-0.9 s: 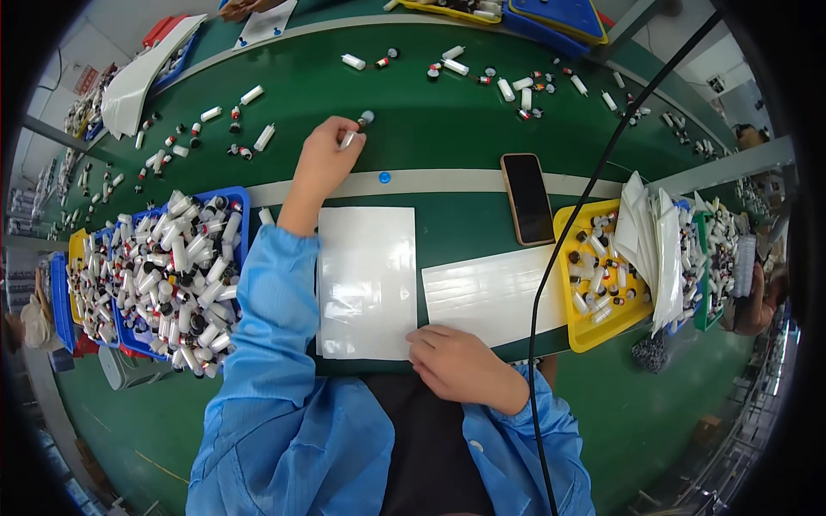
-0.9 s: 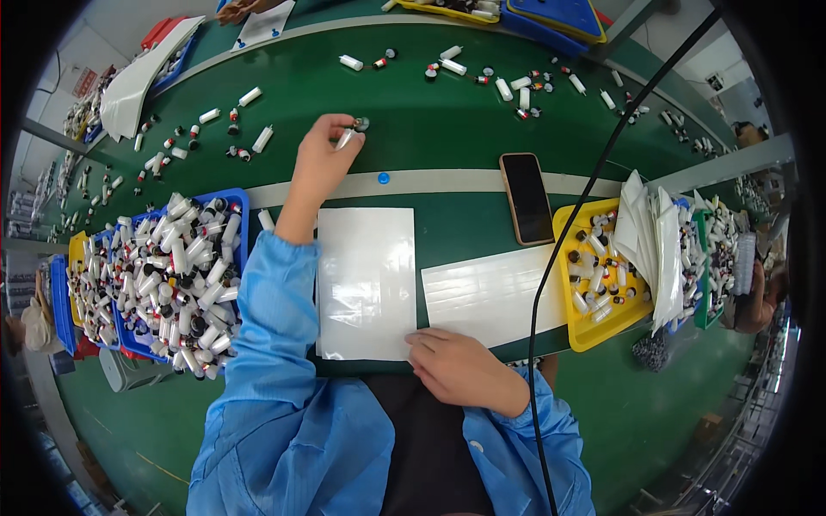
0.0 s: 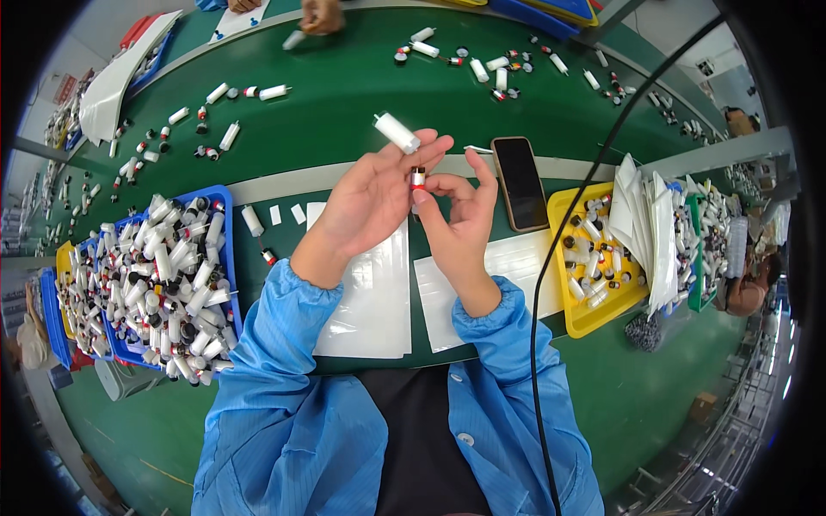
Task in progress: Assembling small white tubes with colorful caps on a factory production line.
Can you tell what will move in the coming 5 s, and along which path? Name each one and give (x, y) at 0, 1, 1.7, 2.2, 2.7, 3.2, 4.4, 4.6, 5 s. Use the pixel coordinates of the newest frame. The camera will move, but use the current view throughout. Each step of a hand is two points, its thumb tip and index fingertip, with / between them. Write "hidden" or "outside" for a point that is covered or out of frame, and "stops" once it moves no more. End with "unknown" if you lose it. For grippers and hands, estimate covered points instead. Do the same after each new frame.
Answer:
white plastic tube: (396, 133) (390, 153) (397, 181) (322, 150) hidden hidden hidden hidden hidden
small white label sticker: (478, 150) (430, 181) (433, 180) hidden hidden hidden hidden hidden hidden
stack of white label sheets: (365, 286) (365, 286) (365, 286) (365, 286) (365, 286) (383, 334) (376, 246) (392, 250) (388, 265)
left hand: (390, 143)/(432, 131) (418, 175)/(432, 159) (425, 188)/(436, 171) (337, 140)/(338, 112) (364, 177)/(360, 154) (268, 270)/(318, 143) (349, 200)/(354, 170) (361, 201)/(363, 195) (366, 208)/(367, 208)
right hand: (420, 195)/(466, 153) (444, 182)/(453, 173) (433, 186)/(454, 178) (412, 196)/(419, 176) (379, 226)/(394, 212) (581, 495)/(624, 398) (431, 214)/(432, 196) (432, 199)/(429, 193) (422, 197)/(416, 197)

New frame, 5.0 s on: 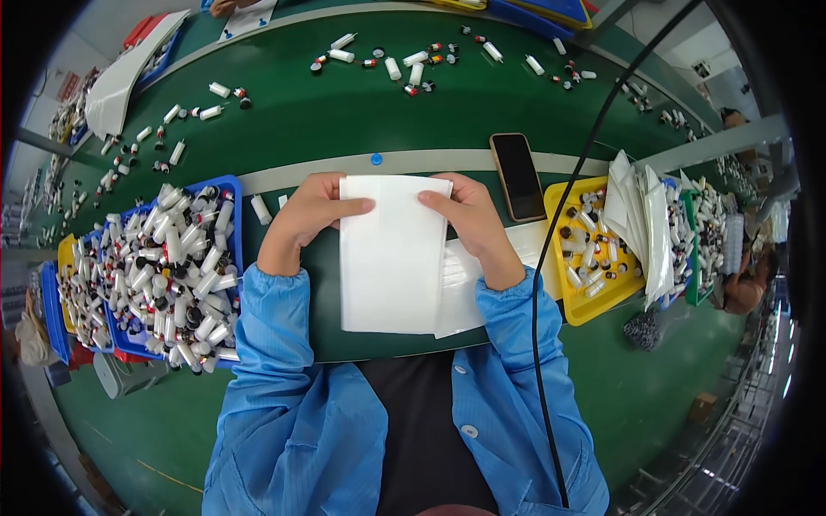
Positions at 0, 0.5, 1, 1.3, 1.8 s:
stack of white label sheets: (392, 254) (403, 272) (400, 282) stops
white plastic tube: (341, 55) (341, 55) (321, 62) (316, 68) (283, 112)
small red and black cap: (369, 63) (369, 63) (369, 63) (369, 63) (301, 155)
small gray-topped black cap: (378, 53) (378, 53) (378, 53) (378, 53) (321, 180)
left hand: (372, 197)/(372, 199) (374, 228)/(349, 227) (317, 76)/(318, 55) (316, 68)/(313, 59) (270, 102)/(302, 103)
right hand: (425, 188)/(419, 188) (431, 201)/(443, 183) (374, 226)/(361, 205) (373, 230)/(363, 217) (362, 230)/(356, 226)

